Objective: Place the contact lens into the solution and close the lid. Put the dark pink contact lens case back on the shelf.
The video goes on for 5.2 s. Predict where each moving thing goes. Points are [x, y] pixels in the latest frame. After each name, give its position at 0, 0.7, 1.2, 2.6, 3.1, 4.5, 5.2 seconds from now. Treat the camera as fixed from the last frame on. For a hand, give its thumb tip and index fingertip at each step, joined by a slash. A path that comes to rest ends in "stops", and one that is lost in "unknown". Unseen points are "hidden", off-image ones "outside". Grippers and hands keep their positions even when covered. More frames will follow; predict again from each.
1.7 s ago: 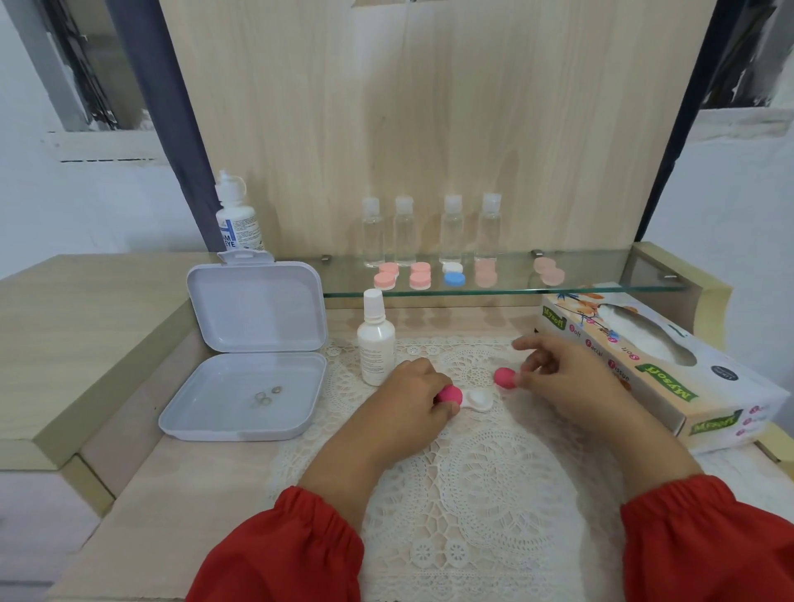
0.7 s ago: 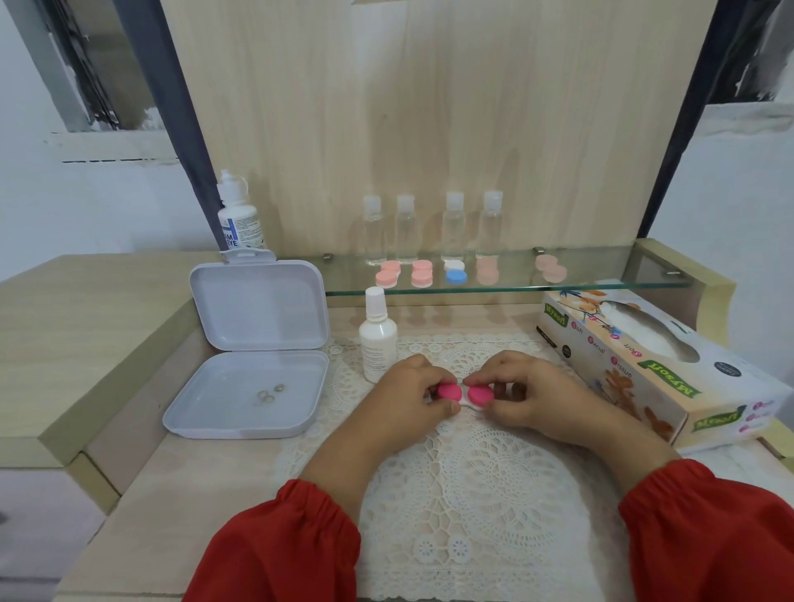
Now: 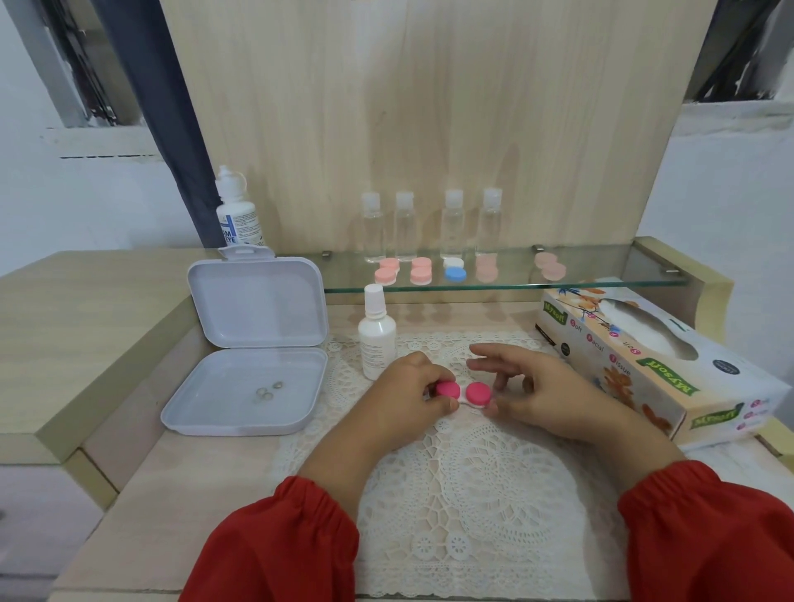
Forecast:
dark pink contact lens case: [463, 396] [463, 397] [462, 395] [460, 394] [485, 361] [519, 269] [519, 269]
dark pink lens case cap: [478, 393] [478, 393] [477, 393] [474, 390] [498, 366] [520, 272] [520, 272]
translucent light pink contact lens case: [550, 268] [550, 268] [550, 268] [550, 268] [550, 268] [553, 265] [466, 397]
light pink lens case cap: [546, 259] [546, 259] [546, 259] [546, 259] [546, 259] [548, 258] [454, 391]
light pink lens case cap: [553, 271] [553, 271] [553, 271] [553, 271] [553, 271] hidden [479, 393]
left hand: [459, 394]/[461, 374] [459, 394]/[461, 375] [460, 396]/[461, 377] [459, 395]/[456, 377] [443, 375]/[442, 353] [438, 374]/[441, 358] [460, 394]/[465, 358]
right hand: [476, 405]/[466, 347] [468, 407]/[466, 331] [467, 406]/[458, 342] [469, 406]/[455, 361] [495, 374]/[483, 338] [555, 258]/[562, 288] [479, 401]/[464, 386]

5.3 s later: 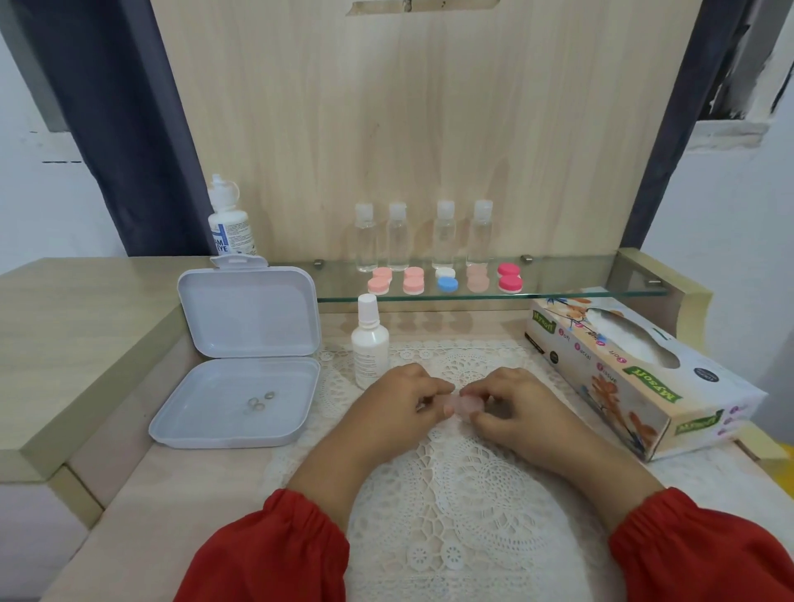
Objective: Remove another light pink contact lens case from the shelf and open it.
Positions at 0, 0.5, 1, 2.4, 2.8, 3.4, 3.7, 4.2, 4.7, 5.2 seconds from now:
left hand: [456, 399]/[460, 375] [449, 398]/[455, 385] [449, 395]/[449, 384] [460, 399]/[436, 384] [460, 402]/[440, 394] [452, 400]/[459, 380] [455, 405]/[455, 382] [452, 400]/[462, 384] [456, 404]/[451, 390] [463, 408]/[440, 392]

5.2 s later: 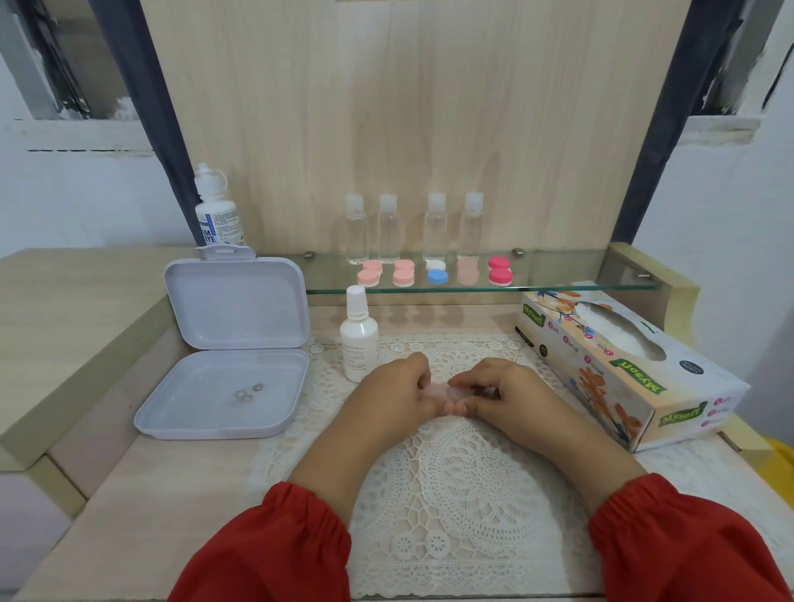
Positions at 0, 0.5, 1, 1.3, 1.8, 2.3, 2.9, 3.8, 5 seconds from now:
light pink lens case cap: [435, 391] [435, 391] [436, 392] [435, 391] [419, 376] [426, 369] stops
left hand: [451, 400]/[429, 384] [447, 404]/[434, 376] [430, 395]/[441, 372] [436, 395]/[436, 390] [406, 374]/[407, 380] [443, 400]/[433, 384] stops

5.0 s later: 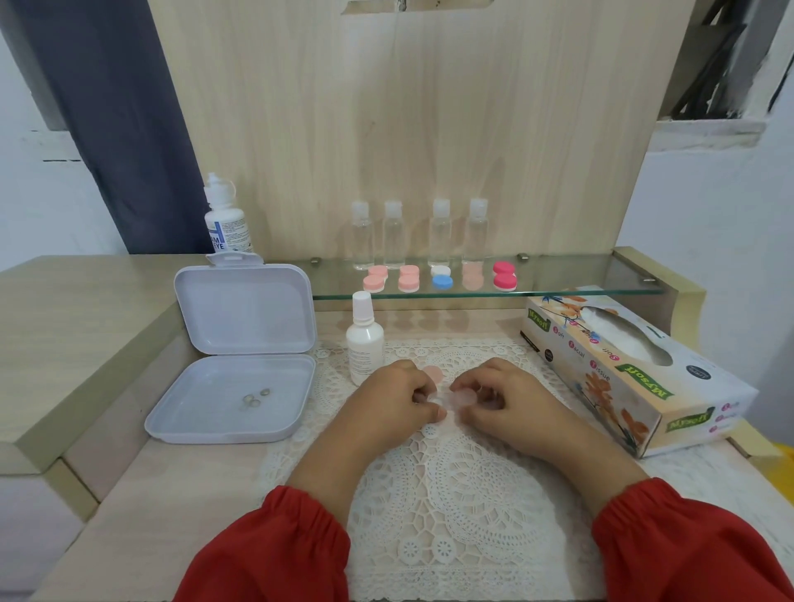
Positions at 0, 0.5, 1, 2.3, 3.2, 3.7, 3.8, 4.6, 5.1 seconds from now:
translucent light pink contact lens case: [448, 401] [448, 401] [447, 402] [443, 399] [277, 351] [273, 380] [273, 378] [427, 405] hidden
light pink lens case cap: [464, 397] [463, 396] [465, 396] [460, 374] stops
left hand: [445, 405]/[436, 390] [445, 403]/[436, 387] [446, 404]/[436, 392] [441, 403]/[433, 392] [268, 355]/[260, 343] [244, 389]/[257, 367] [245, 388]/[254, 365] [430, 405]/[419, 384] [434, 401]/[417, 377]
right hand: [460, 409]/[448, 390] [452, 410]/[449, 386] [450, 414]/[457, 385] [485, 378]/[464, 373] [479, 372]/[467, 361] [483, 370]/[469, 357] [483, 370]/[468, 358] [486, 364]/[471, 354] [591, 319]/[573, 309]

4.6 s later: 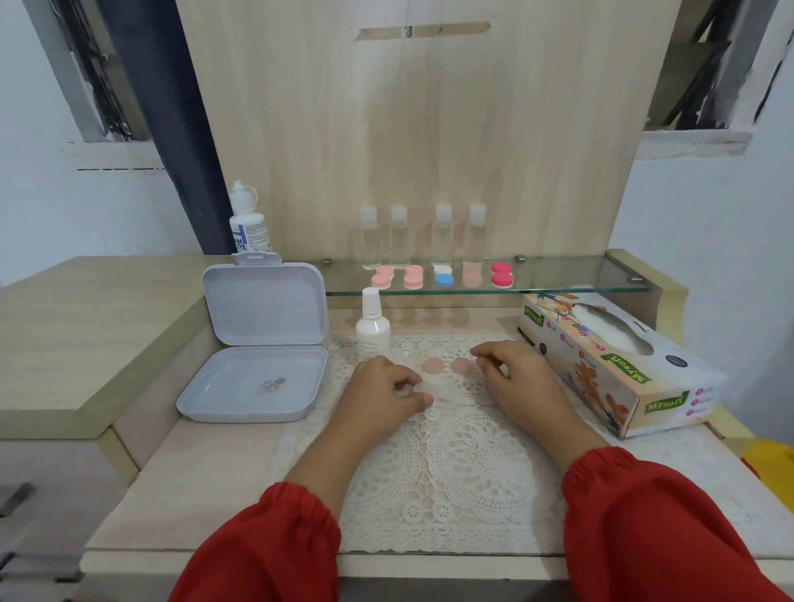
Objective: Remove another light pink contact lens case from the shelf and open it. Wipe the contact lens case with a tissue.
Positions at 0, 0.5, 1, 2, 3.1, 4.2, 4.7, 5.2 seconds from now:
left hand: [431, 391]/[422, 373] [435, 387]/[420, 366] [425, 365]/[422, 347] [569, 362]/[578, 346] [569, 364]/[574, 347] [568, 363]/[578, 348] [568, 362]/[571, 345] [567, 361]/[565, 343]
right hand: [483, 354]/[470, 346] [579, 313]/[564, 305] [620, 334]/[613, 341] [618, 327]/[600, 314] [599, 312]/[597, 316] [603, 306]/[608, 317] [606, 314]/[600, 326] [636, 274]/[629, 286]

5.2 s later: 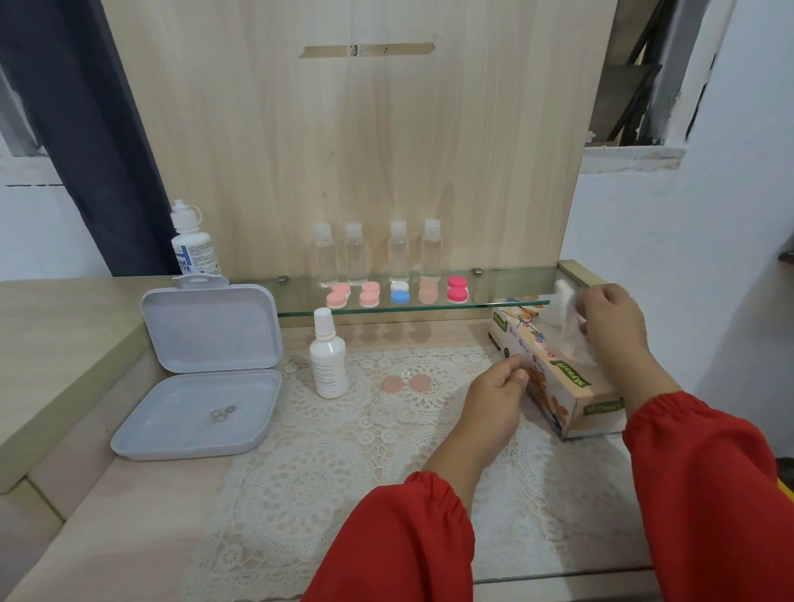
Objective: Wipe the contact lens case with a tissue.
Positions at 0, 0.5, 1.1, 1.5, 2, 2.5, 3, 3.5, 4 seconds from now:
white tissue: [564, 310] [595, 278] [413, 381] [339, 402] [385, 404] [388, 399] [357, 378] [388, 406] [388, 409]
left hand: [521, 374]/[520, 356] [520, 369]/[517, 349] [401, 380]/[393, 360] [316, 363]/[334, 360] [389, 410]/[390, 399] [380, 396]/[388, 381] [348, 370]/[347, 363] [385, 403]/[389, 397] [391, 408]/[388, 408]
right hand: [582, 287]/[577, 298] [631, 258]/[616, 243] [416, 359]/[414, 351] [409, 407]/[411, 385] [395, 420]/[399, 403] stops

